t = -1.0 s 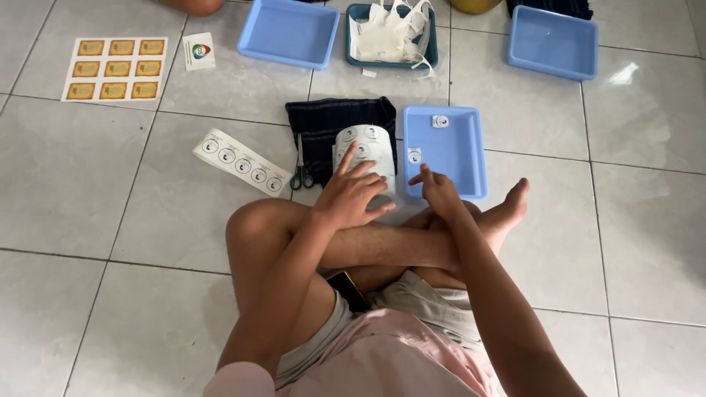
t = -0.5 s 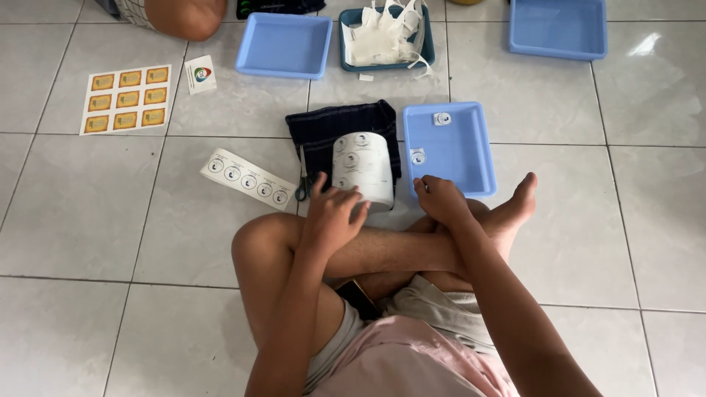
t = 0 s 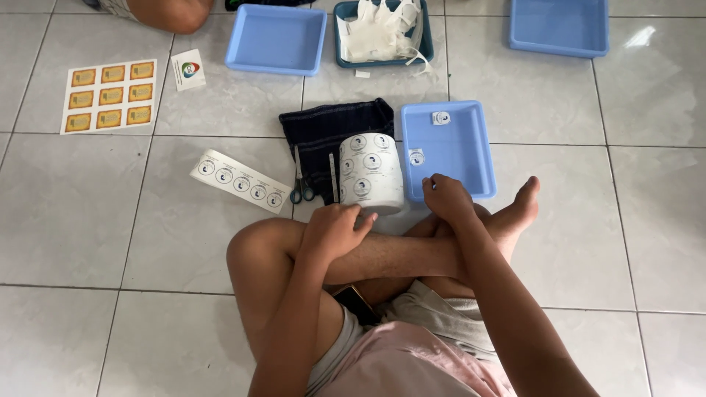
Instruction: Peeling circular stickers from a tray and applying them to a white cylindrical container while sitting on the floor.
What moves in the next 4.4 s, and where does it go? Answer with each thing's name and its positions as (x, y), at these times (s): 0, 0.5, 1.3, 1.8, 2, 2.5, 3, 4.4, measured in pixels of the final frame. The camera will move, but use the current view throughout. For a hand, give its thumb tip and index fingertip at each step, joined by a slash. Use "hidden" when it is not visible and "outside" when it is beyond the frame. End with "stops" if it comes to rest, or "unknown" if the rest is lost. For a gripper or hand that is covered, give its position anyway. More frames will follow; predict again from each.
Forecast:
white cylindrical roll with round stickers: (371, 172) (362, 166) (355, 176) (328, 141) (310, 191) (322, 181) (317, 179) (326, 152)
left hand: (375, 218)/(354, 230) (375, 216)/(374, 209) (382, 218)/(374, 214) (263, 189)/(318, 155) (256, 196)/(314, 159) (244, 215)/(280, 165) (251, 205)/(287, 167) (279, 183)/(342, 168)
right hand: (428, 181)/(432, 183) (418, 176)/(424, 180) (312, 131)/(340, 153) (376, 108)/(385, 122) (343, 203)/(347, 197) (343, 148)/(346, 144) (290, 129)/(322, 168) (301, 83)/(318, 104)

